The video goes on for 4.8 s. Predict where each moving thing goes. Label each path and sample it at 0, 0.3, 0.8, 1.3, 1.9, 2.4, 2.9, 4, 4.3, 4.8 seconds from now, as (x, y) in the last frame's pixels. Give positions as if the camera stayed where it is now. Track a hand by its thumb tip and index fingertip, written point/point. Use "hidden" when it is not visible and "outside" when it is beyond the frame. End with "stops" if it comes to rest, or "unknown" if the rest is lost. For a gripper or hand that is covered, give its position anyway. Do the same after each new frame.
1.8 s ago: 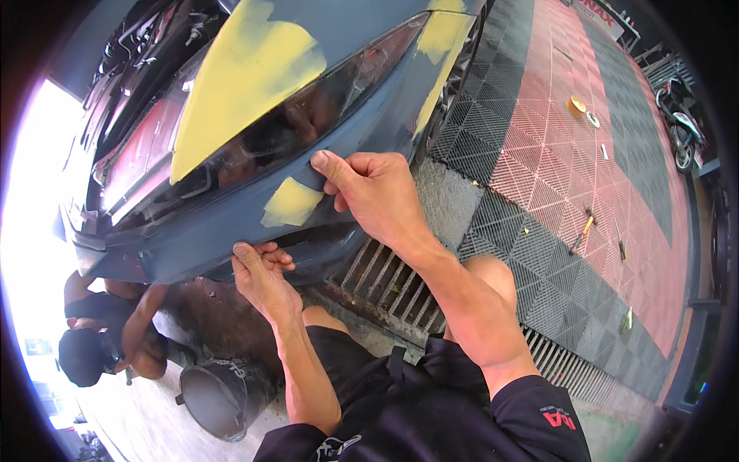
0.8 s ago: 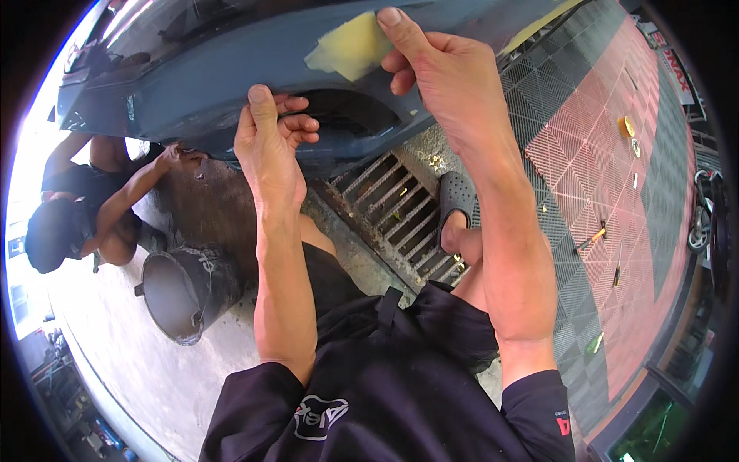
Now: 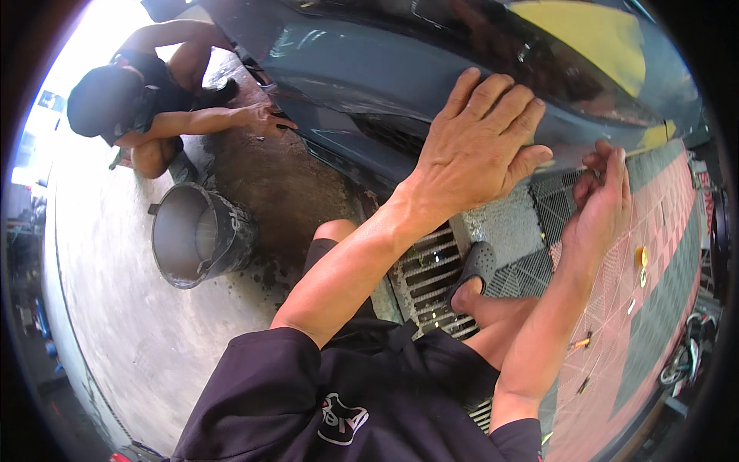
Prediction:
left hand: (542, 156)/(535, 105) (451, 84)/(428, 49) (339, 39)/(318, 22) (419, 69)/(397, 44) (534, 144)/(526, 108) (390, 281)/(392, 258) (344, 299)/(319, 262) (356, 298)/(330, 267) (354, 295)/(329, 262) (345, 295)/(319, 258)
right hand: (620, 150)/(597, 142) (621, 153)/(597, 146) (620, 163)/(596, 154) (628, 167)/(600, 159) (627, 166)/(602, 155) (622, 165)/(605, 162) (558, 160)/(579, 129) (543, 169)/(558, 128) (544, 166)/(561, 123) (553, 150)/(559, 136)

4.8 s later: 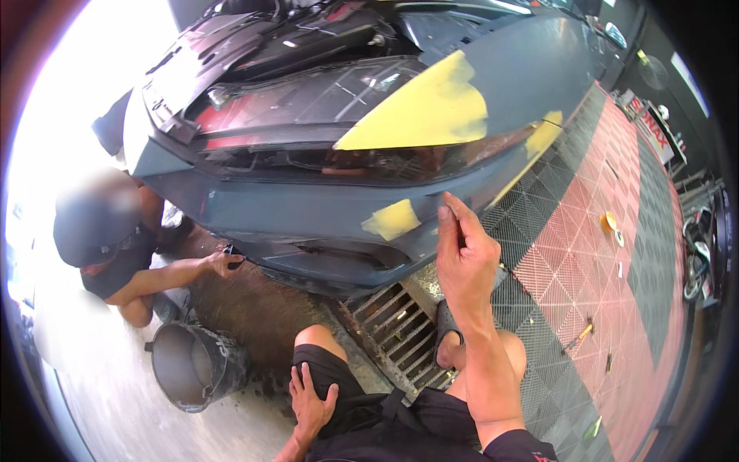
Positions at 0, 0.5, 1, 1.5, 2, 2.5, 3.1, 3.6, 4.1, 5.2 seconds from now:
left hand: (336, 389)/(303, 365) (335, 374)/(291, 349) (332, 372)/(288, 347) (331, 367)/(285, 343) (327, 351)/(285, 334) (315, 341)/(298, 329) (354, 403)/(350, 386) (357, 404)/(354, 390) (352, 399)/(350, 388) (209, 193)/(206, 166)
right hand: (443, 215)/(446, 198) (428, 228)/(463, 179) (434, 230)/(458, 179) (419, 224)/(423, 206) (453, 219)/(481, 181) (414, 243)/(412, 201) (462, 224)/(463, 192) (466, 271)/(446, 254) (466, 337)/(480, 313) (414, 352)/(417, 331)

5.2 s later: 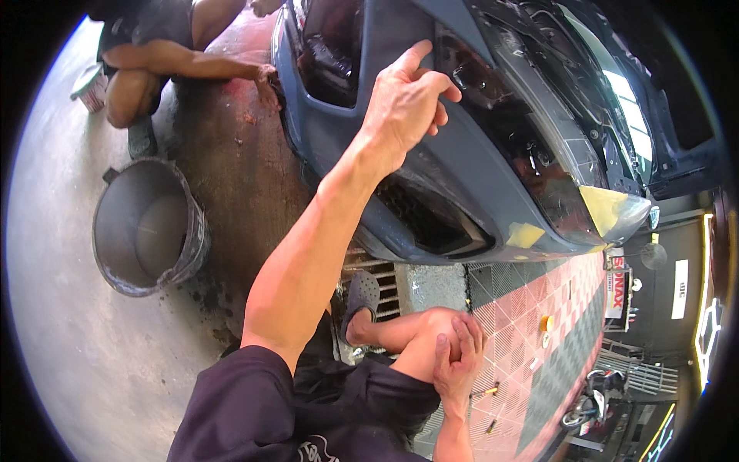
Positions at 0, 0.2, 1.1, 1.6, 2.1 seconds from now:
left hand: (446, 89)/(428, 57) (452, 86)/(426, 55) (470, 112)/(409, 88) (556, 141)/(546, 120) (541, 135)/(542, 118)
right hand: (443, 338)/(456, 322) (433, 338)/(449, 322) (412, 344)/(413, 339) (589, 247)/(593, 229) (563, 155)/(558, 144)

